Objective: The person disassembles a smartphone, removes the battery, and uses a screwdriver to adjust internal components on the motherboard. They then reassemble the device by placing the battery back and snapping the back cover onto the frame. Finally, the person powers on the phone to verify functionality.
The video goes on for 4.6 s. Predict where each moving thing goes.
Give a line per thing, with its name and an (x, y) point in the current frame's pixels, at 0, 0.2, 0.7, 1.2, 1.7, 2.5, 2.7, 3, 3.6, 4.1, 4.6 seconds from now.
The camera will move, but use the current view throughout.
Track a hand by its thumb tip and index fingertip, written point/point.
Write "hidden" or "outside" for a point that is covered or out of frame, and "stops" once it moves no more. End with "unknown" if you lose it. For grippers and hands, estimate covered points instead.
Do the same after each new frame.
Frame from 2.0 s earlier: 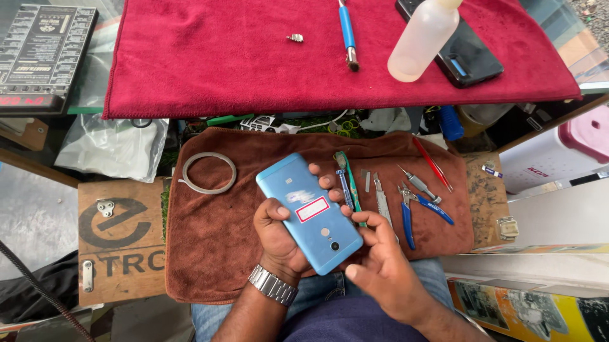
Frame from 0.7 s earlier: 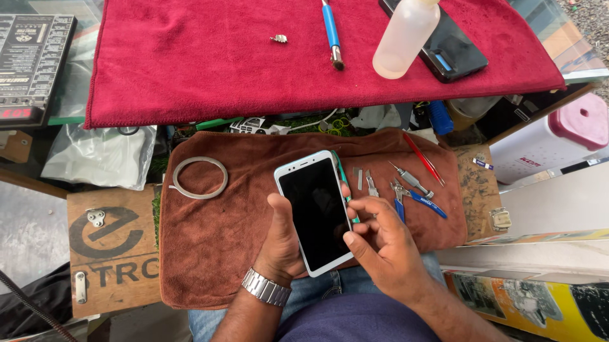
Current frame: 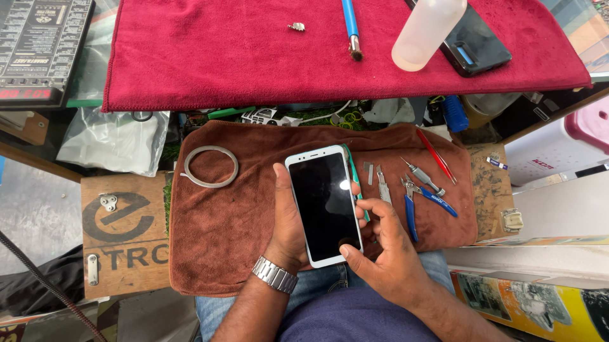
right hand: (345, 252)/(361, 204) (345, 251)/(361, 203) (344, 249)/(359, 202) (343, 252)/(359, 201) (337, 265)/(354, 200) stops

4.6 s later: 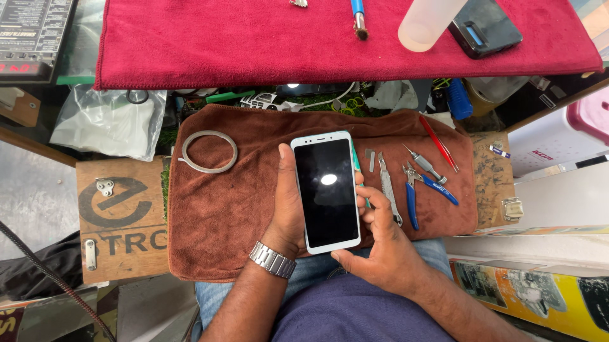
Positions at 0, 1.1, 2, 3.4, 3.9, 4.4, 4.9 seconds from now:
light blue smartphone with white front: (325, 193) (383, 206) (376, 207) (381, 205) (360, 204) (336, 213) hidden
thin tape roll: (209, 152) (216, 152) (280, 153) hidden hidden hidden hidden
left hand: (276, 147)/(350, 162) (203, 163)/(207, 147) (279, 181)/(275, 169) (325, 94)/(323, 104) (330, 182)/(338, 176) (328, 206)/(332, 196) (318, 201)/(333, 204)
right hand: (336, 255)/(356, 189) (439, 225)/(343, 207) (426, 222)/(339, 208) (419, 230)/(355, 206) (377, 250)/(355, 191) (348, 237)/(350, 196) (379, 88)/(380, 72)

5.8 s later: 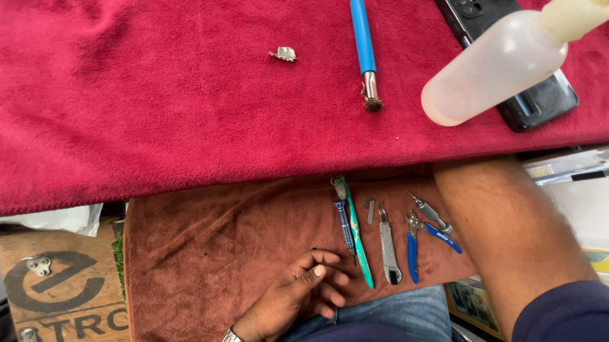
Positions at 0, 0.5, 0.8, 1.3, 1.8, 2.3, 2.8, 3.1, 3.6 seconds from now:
green toothbrush: (354, 231) (354, 231) (354, 231) (390, 223) (384, 200) (406, 208) (432, 242) outside hidden
small blue screwdriver: (344, 226) (344, 226) (344, 226) (372, 215) (366, 211) (389, 213) (416, 255) outside hidden
silver precision screwdriver: (430, 213) (430, 213) (430, 213) (476, 193) (473, 179) (473, 229) hidden hidden hidden
red tweezers: (461, 180) (461, 180) (461, 180) (461, 180) (468, 177) (472, 231) (445, 258) (464, 299) outside
blue-handled cutting pliers: (422, 236) (422, 236) (422, 236) (422, 236) (422, 236) (422, 236) (442, 246) (447, 284) outside
silver utility knife: (387, 244) (387, 244) (387, 244) (387, 244) (387, 244) (387, 244) (406, 233) (407, 262) (405, 235)
left hand: (322, 264)/(337, 262) (314, 261)/(331, 256) (334, 268)/(328, 256) (369, 239)/(350, 190) (368, 217)/(352, 215) (384, 225)/(367, 220) (408, 259)/(380, 248) (154, 1)/outside (108, 5)/outside
right hand: (393, 80)/(396, 71) (404, 229)/(406, 210) (427, 219)/(431, 195) (465, 199)/(476, 186) (465, 192)/(472, 172) (456, 237)/(464, 225) (432, 274)/(459, 239) (439, 314)/(446, 265) (90, 23)/outside

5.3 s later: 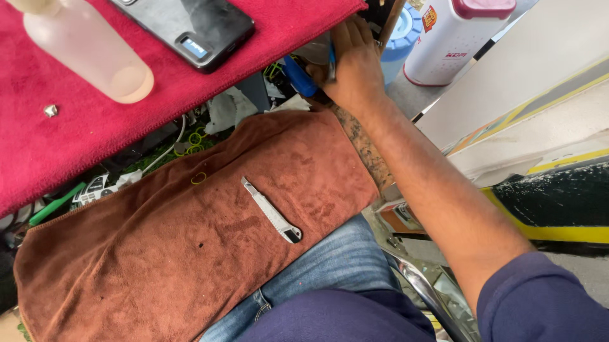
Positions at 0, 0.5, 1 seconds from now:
right hand: (313, 67)/(324, 27) (235, 79)/(236, 65) (268, 58)/(261, 20)

